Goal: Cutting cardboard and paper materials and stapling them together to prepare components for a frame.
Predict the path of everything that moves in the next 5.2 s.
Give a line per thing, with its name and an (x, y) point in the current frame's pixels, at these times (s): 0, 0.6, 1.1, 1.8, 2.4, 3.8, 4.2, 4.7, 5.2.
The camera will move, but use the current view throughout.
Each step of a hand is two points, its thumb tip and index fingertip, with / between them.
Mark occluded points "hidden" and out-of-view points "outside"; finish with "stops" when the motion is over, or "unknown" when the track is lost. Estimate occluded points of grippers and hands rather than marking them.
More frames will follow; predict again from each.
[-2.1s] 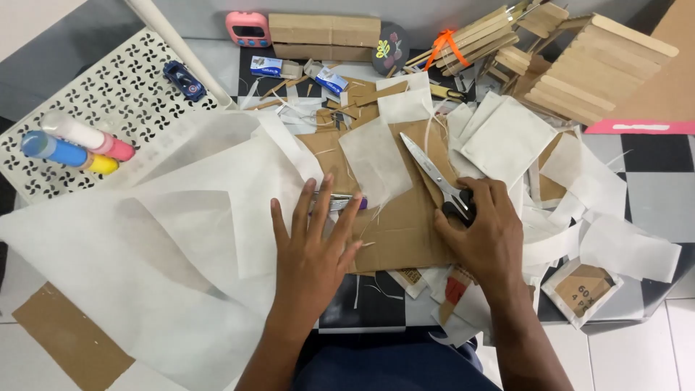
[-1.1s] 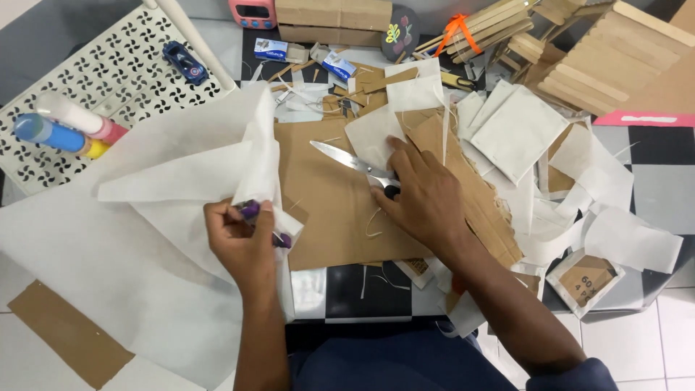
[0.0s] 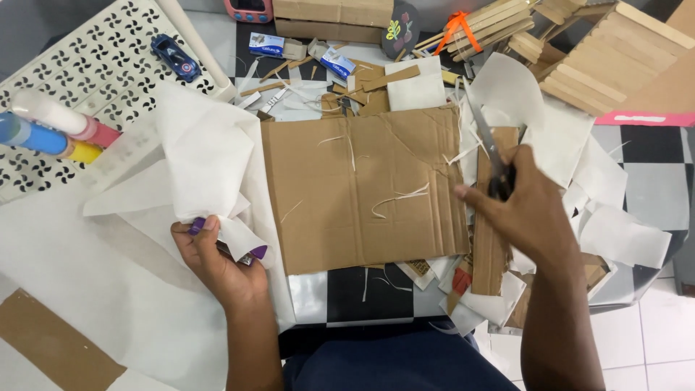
black-handled scissors: (494, 161) (473, 179) (537, 196) (658, 230) (574, 165) (433, 262) (442, 271) (456, 252) (446, 246)
large cardboard sheet: (364, 190) (364, 195) (488, 146) (561, 121) (360, 112) (403, 56) (461, 91) (503, 111) (475, 109)
large white sheet: (163, 239) (158, 238) (150, 240) (181, 218) stops
purple and silver stapler: (230, 242) (232, 241) (264, 225) (296, 233) (327, 241) stops
left hand: (211, 222)/(204, 228) (215, 217)/(200, 219) (275, 207)/(247, 226) (347, 184)/(342, 176) (331, 186)/(327, 161) (360, 143)/(336, 102) (405, 152)/(392, 113) (450, 194)/(426, 146) (433, 189)/(413, 157)
right hand: (453, 187)/(499, 182) (448, 201)/(464, 184) (631, 197)/(661, 125) (669, 205)/(694, 140) (539, 179)/(554, 155) (444, 334)/(409, 264) (462, 330)/(406, 268) (481, 317)/(416, 253) (458, 293)/(409, 247)

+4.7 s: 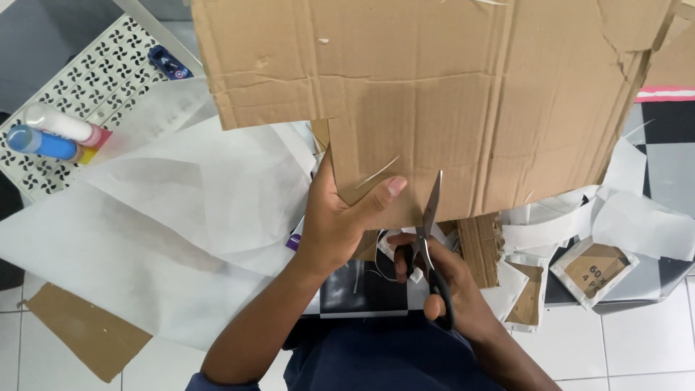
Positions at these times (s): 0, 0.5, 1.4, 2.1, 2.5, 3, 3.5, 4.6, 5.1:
black-handled scissors: (422, 241) (416, 235) (411, 233) (412, 233) (415, 233) stops
large cardboard sheet: (434, 92) (417, 94) (401, 93) (412, 103) (421, 109) (415, 114) (436, 119) (433, 132) (428, 135)
left hand: (400, 182)/(381, 134) (390, 178)/(374, 146) (383, 177)/(369, 145) (387, 189)/(377, 163) (390, 195)/(378, 166) (390, 201)/(373, 165) (400, 210)/(386, 187) (390, 180)/(376, 158) (389, 176)/(365, 142)
right hand: (434, 306)/(390, 244) (418, 282)/(386, 237) (402, 278)/(388, 247) (399, 274)/(391, 251) (408, 274)/(399, 265) (402, 273)/(404, 265) (410, 272)/(410, 273) (381, 265)/(401, 259) (386, 274)/(400, 242)

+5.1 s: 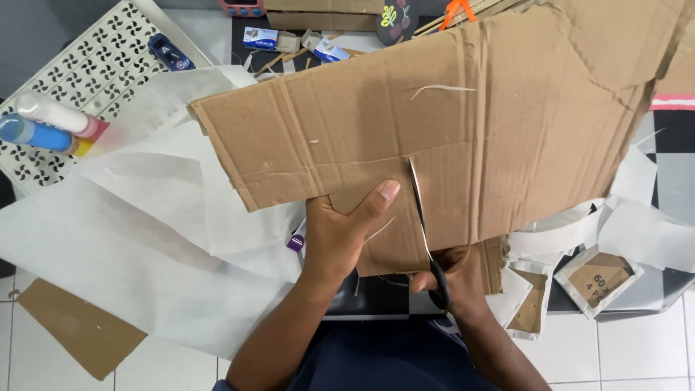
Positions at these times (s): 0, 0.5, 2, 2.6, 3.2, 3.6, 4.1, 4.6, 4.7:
black-handled scissors: (425, 237) (423, 234) (482, 254) (634, 262) (520, 224) (423, 251) (410, 244) (401, 241) (399, 241)
large cardboard sheet: (440, 141) (444, 137) (401, 102) (558, 157) (413, 70) (405, 68) (396, 82) (369, 91) (358, 92)
left hand: (397, 183)/(372, 145) (393, 180)/(377, 150) (332, 182)/(346, 205) (364, 206)/(404, 185) (327, 217)/(301, 170) (335, 212)/(311, 177) (338, 217)/(319, 190) (328, 216)/(313, 180) (326, 216)/(309, 182)
right hand: (389, 282)/(404, 249) (406, 289)/(406, 258) (474, 322)/(450, 238) (584, 275)/(631, 222) (491, 291)/(487, 207) (412, 317)/(406, 229) (395, 299)/(381, 223) (385, 288)/(372, 221) (386, 293)/(367, 232)

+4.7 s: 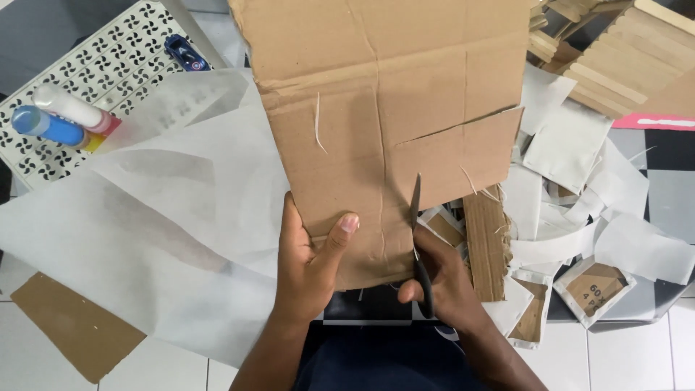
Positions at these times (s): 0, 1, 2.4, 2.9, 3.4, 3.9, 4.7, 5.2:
black-handled scissors: (417, 244) (422, 239) (440, 227) (448, 221) (451, 219) (464, 221) outside outside
large cardboard sheet: (386, 98) (416, 96) (456, 98) (463, 104) (471, 109) (419, 88) (659, 215) (580, 164)
small cardboard rectangle: hidden hidden hidden hidden hidden (438, 188) (426, 194) (390, 167)
left hand: (350, 217)/(331, 184) (358, 218)/(342, 186) (382, 216)/(368, 178) (384, 224)/(372, 192) (387, 226)/(376, 190) (354, 222)/(341, 190) (411, 198)/(395, 167) (378, 178)/(377, 170)
right hand: (408, 293)/(382, 235) (411, 288)/(388, 242) (421, 278)/(411, 250) (414, 276)/(407, 235) (421, 273)/(413, 232) (452, 298)/(418, 220) outside (575, 255)/(622, 235)

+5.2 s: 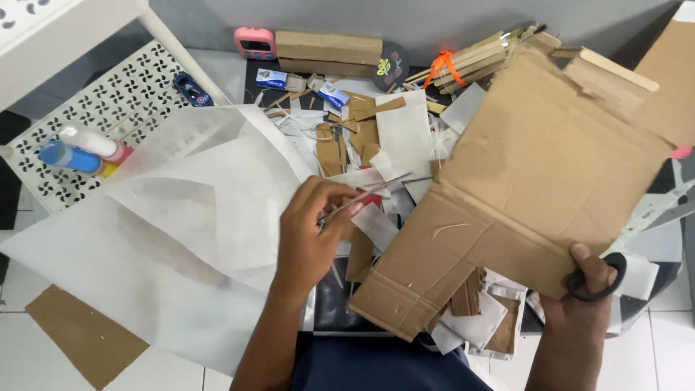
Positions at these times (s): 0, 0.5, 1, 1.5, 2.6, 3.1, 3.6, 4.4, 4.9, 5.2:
black-handled scissors: (624, 244) (504, 174) (439, 192) (395, 187) stops
large cardboard sheet: (521, 195) (409, 178) (428, 175) stops
small white paper rectangle: (465, 109) (465, 109) (465, 109) (465, 109) (427, 229) (416, 224) (414, 221) (410, 222) stops
small cardboard rectangle: (367, 195) (282, 191) (304, 213) (399, 236) (385, 214) (412, 209) (412, 217) (408, 220) stops
left hand: (359, 203)/(358, 196) (264, 207)/(276, 207) (279, 227)/(285, 215) (360, 259)/(377, 220) (382, 237)/(368, 196) (380, 230)/(372, 191) (378, 225)/(376, 190) (366, 227)/(368, 195) stops
right hand: (537, 269)/(572, 253) (473, 202)/(506, 167) (458, 227)/(469, 177) (473, 224)/(445, 198) (436, 220)/(456, 202) (447, 219)/(465, 205) (456, 212)/(468, 197) (451, 213)/(469, 196) (448, 218)/(469, 199) (449, 219)/(467, 198)

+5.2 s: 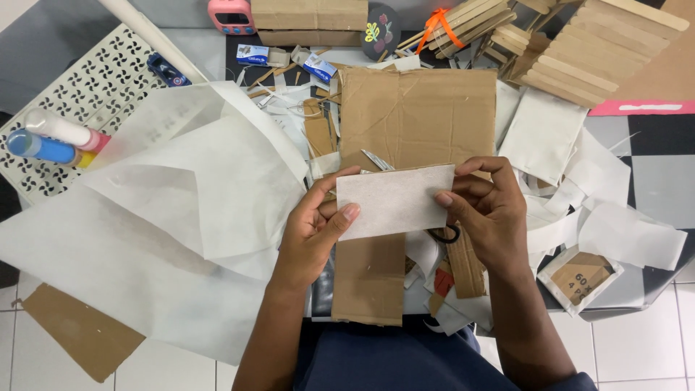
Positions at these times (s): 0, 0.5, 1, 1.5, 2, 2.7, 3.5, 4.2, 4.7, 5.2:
small white paper rectangle: (395, 202) (395, 203) (394, 203) (392, 204) (393, 204) (395, 196) (470, 152) (390, 198) (382, 207) (379, 207)
small cardboard rectangle: (395, 200) (395, 201) (394, 202) (392, 204) (393, 204) (392, 213) (365, 172) (356, 181) (383, 202) (380, 206)
left hand: (348, 211)/(350, 176) (347, 212)/(348, 177) (347, 213)/(349, 177) (345, 212)/(346, 179) (347, 210)/(347, 176) (360, 212)/(353, 178) (348, 197)/(338, 182) (356, 200)/(355, 190) (344, 190)/(345, 204) (337, 198)/(335, 224)
right hand: (442, 195)/(462, 171) (443, 196)/(464, 168) (445, 195)/(462, 172) (443, 197)/(460, 172) (442, 200)/(461, 173) (444, 193)/(452, 176) (466, 192)/(471, 185) (429, 204)/(442, 166) (422, 210)/(426, 182) (421, 209)/(429, 187)

